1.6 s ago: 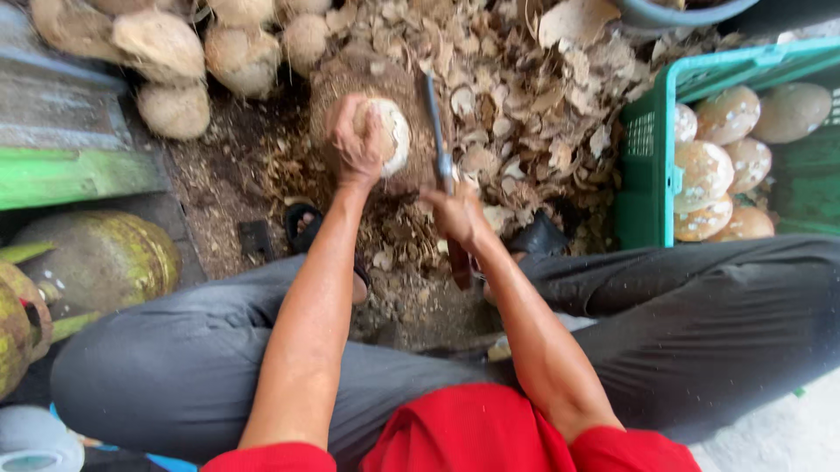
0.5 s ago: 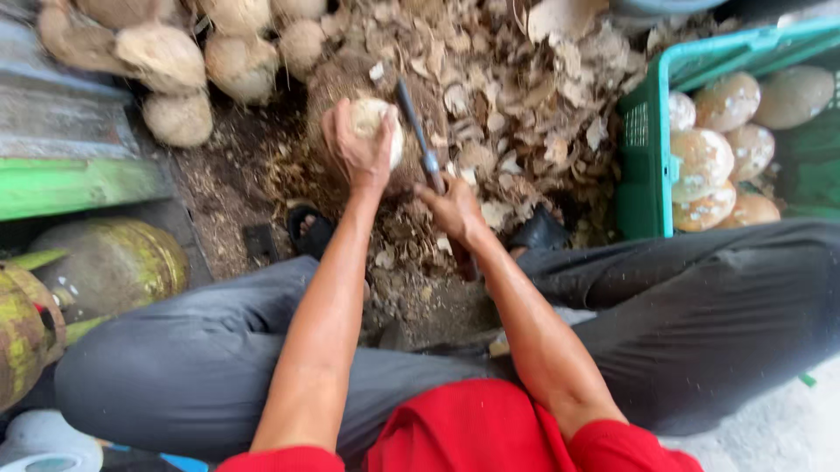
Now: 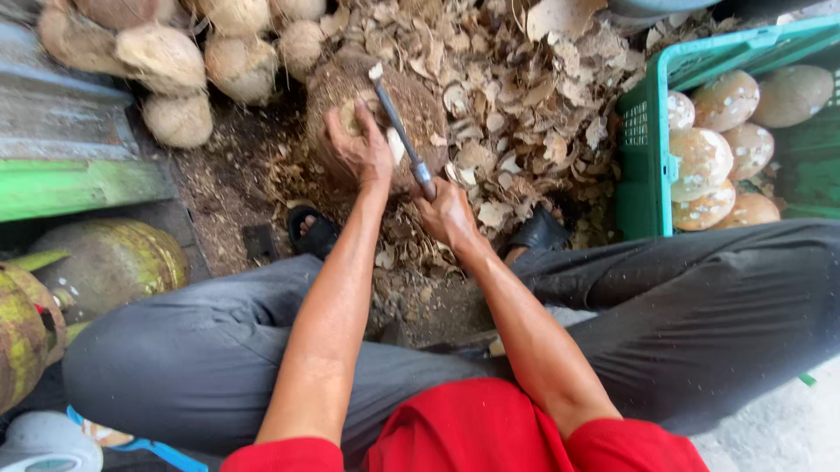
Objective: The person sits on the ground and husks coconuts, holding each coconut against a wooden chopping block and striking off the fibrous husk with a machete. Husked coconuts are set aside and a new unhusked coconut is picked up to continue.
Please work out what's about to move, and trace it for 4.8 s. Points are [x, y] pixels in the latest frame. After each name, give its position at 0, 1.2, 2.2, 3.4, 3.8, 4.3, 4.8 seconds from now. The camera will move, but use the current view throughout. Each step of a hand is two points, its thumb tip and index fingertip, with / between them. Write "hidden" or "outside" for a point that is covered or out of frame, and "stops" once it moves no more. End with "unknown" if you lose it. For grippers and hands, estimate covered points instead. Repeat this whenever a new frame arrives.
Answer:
pale partly shelled coconut: [370, 134] [374, 136] [375, 139] [376, 127] [385, 127] [391, 128] [393, 130]
machete with wooden handle: [415, 160] [428, 149] [450, 127] [471, 110] [451, 113] [451, 129] [431, 149]
left hand: [362, 104]/[352, 111] [359, 105]/[349, 107] [358, 105]/[355, 109] [364, 87]/[362, 96] [361, 89]/[368, 110] [370, 96]/[376, 112] [372, 94]/[377, 114]
right hand: [418, 192]/[421, 200] [413, 187]/[421, 198] [419, 165]/[432, 189] [446, 148]/[455, 164] [429, 162]/[436, 179] [427, 164]/[441, 188] [418, 175]/[433, 195]

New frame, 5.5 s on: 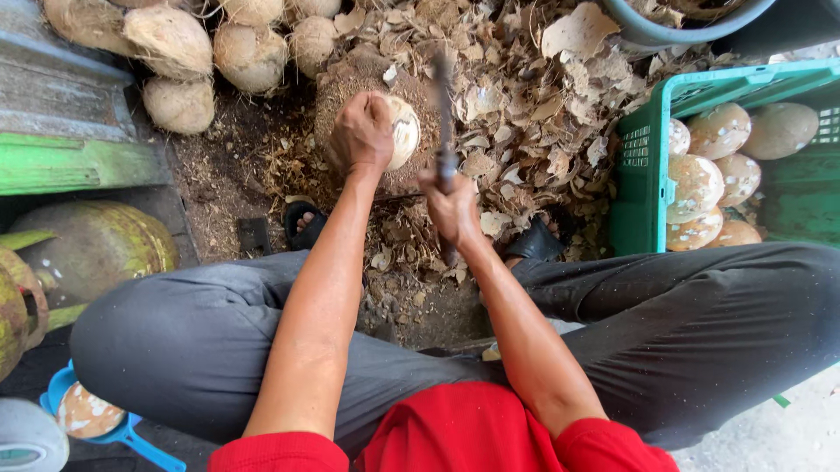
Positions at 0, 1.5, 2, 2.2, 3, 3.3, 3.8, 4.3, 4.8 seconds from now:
pale partly shelled coconut: [394, 131] [379, 128] [384, 136] [385, 135] [390, 132] [386, 134] [383, 137] [388, 135] [372, 133]
machete with wooden handle: [446, 147] [438, 137] [408, 155] [422, 153] [443, 141] [448, 145] [444, 158] [431, 153] [425, 163]
left hand: [374, 98]/[379, 119] [360, 84]/[367, 117] [357, 97]/[359, 125] [363, 93]/[366, 117] [381, 103]/[365, 108] [373, 100]/[368, 113] [372, 105]/[364, 112] [387, 102]/[369, 108] [364, 103]/[331, 96]
right hand: [419, 176]/[433, 197] [422, 173]/[433, 192] [411, 183]/[422, 201] [423, 188]/[430, 202] [426, 174]/[437, 193] [434, 182]/[442, 192] [429, 194]/[434, 203] [418, 193]/[429, 204] [425, 200]/[434, 208]

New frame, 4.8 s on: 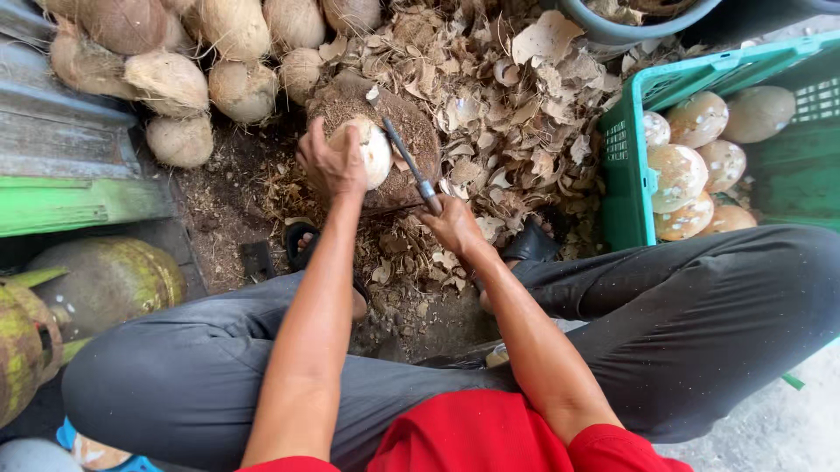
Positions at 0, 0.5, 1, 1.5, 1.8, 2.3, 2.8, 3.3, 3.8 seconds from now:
machete with wooden handle: [419, 177] [446, 137] [449, 144] [433, 152] [415, 170] [429, 176] [409, 172] [432, 153] [415, 167]
left hand: [355, 124]/[324, 121] [355, 119]/[354, 134] [348, 125]/[354, 138] [356, 123]/[359, 143] [357, 120]/[365, 139] [354, 123]/[359, 142] [355, 123]/[363, 128] [395, 144]/[363, 120] [339, 122]/[340, 147]
right hand: [421, 213]/[431, 219] [429, 175]/[438, 183] [421, 181]/[430, 202] [426, 190]/[430, 204] [408, 193]/[416, 209] [416, 192]/[427, 192] [410, 209]/[416, 221] [415, 191]/[430, 202] [405, 199]/[415, 213]

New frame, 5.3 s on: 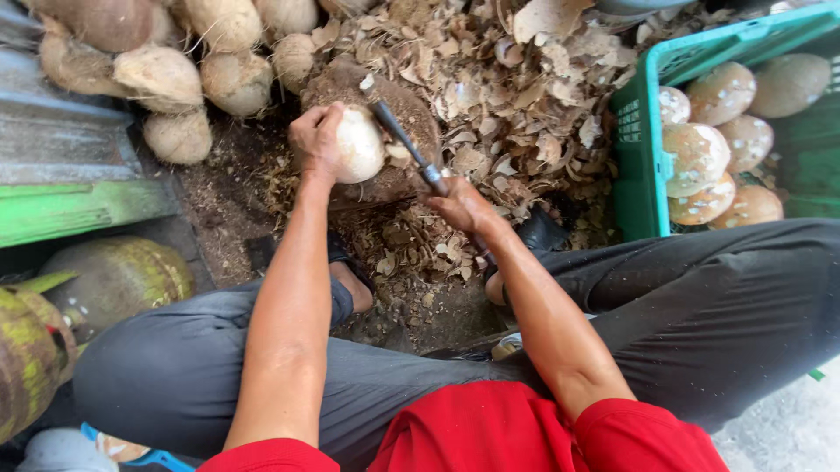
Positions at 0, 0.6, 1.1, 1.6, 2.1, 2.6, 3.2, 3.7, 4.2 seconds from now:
pale partly shelled coconut: [354, 143] [357, 144] [362, 147] [362, 148] [357, 150] [365, 143] [374, 142] [371, 144] [363, 144]
machete with wooden handle: [421, 163] [419, 145] [437, 136] [437, 137] [431, 140] [408, 157] [411, 154] [423, 155] [407, 157]
left hand: [337, 108]/[341, 120] [342, 112]/[327, 121] [355, 114]/[339, 116] [352, 113]/[333, 117] [354, 123]/[333, 123] [345, 106]/[340, 113] [352, 100]/[346, 106] [351, 111]/[352, 113] [345, 112]/[349, 114]
right hand: [422, 199]/[437, 207] [408, 184]/[421, 200] [419, 174]/[431, 187] [416, 177]/[424, 193] [419, 179]/[427, 189] [404, 187]/[418, 207] [406, 188]/[415, 200] [414, 188]/[426, 205] [397, 196]/[411, 211]

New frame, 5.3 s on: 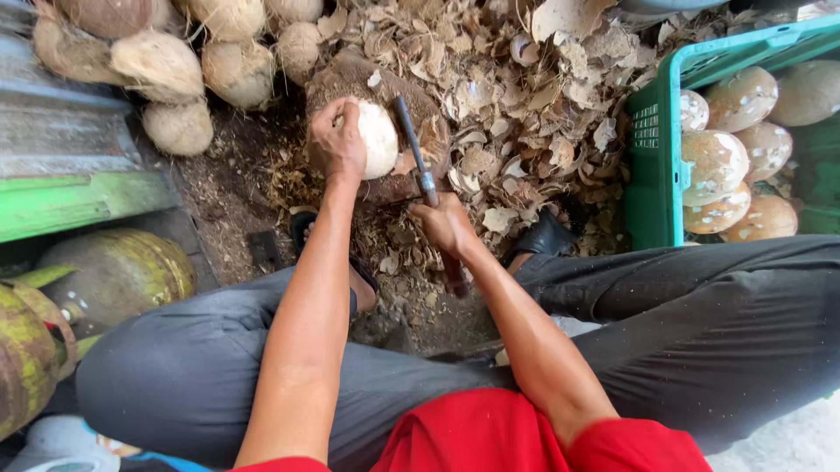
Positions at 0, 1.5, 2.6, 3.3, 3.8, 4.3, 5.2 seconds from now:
pale partly shelled coconut: [370, 139] [355, 135] [384, 134] [375, 133] [383, 132] [385, 135] [389, 126]
machete with wooden handle: [421, 168] [400, 157] [437, 141] [438, 139] [419, 161] [437, 156] [461, 133]
left hand: [349, 102]/[350, 105] [344, 97]/[332, 111] [359, 100]/[363, 109] [399, 110]/[344, 102] [352, 100]/[352, 110] [362, 93]/[361, 99] [346, 83]/[369, 104]
right hand: [408, 204]/[415, 215] [394, 195]/[409, 207] [416, 178]/[429, 198] [422, 178]/[434, 186] [411, 190]/[429, 204] [437, 189]/[448, 200] [448, 169]/[461, 173]

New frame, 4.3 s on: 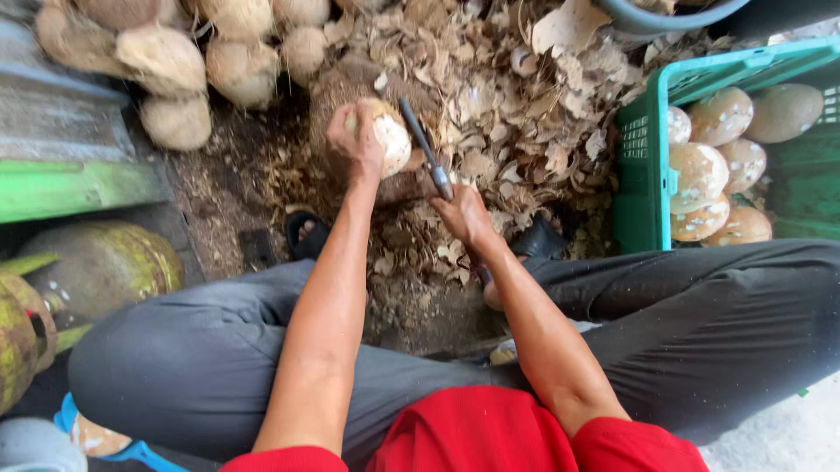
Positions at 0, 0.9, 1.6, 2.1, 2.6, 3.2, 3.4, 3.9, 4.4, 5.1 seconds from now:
machete with wooden handle: [433, 163] [458, 141] [447, 152] [443, 159] [447, 148] [432, 164] [440, 141] [434, 150] [452, 141] [419, 163]
left hand: [362, 98]/[360, 105] [346, 88]/[367, 110] [369, 100]/[375, 106] [370, 103]/[375, 107] [364, 103]/[370, 113] [357, 108]/[370, 117] [362, 102]/[371, 116] [363, 104]/[364, 111] [344, 111]/[359, 122] [352, 113]/[359, 118]
right hand: [432, 195]/[442, 206] [445, 175]/[457, 179] [427, 180]/[436, 199] [430, 186]/[436, 202] [421, 179]/[436, 204] [422, 191]/[429, 206] [422, 182]/[436, 197] [415, 181]/[431, 204] [423, 171]/[432, 195] [405, 195]/[415, 211]

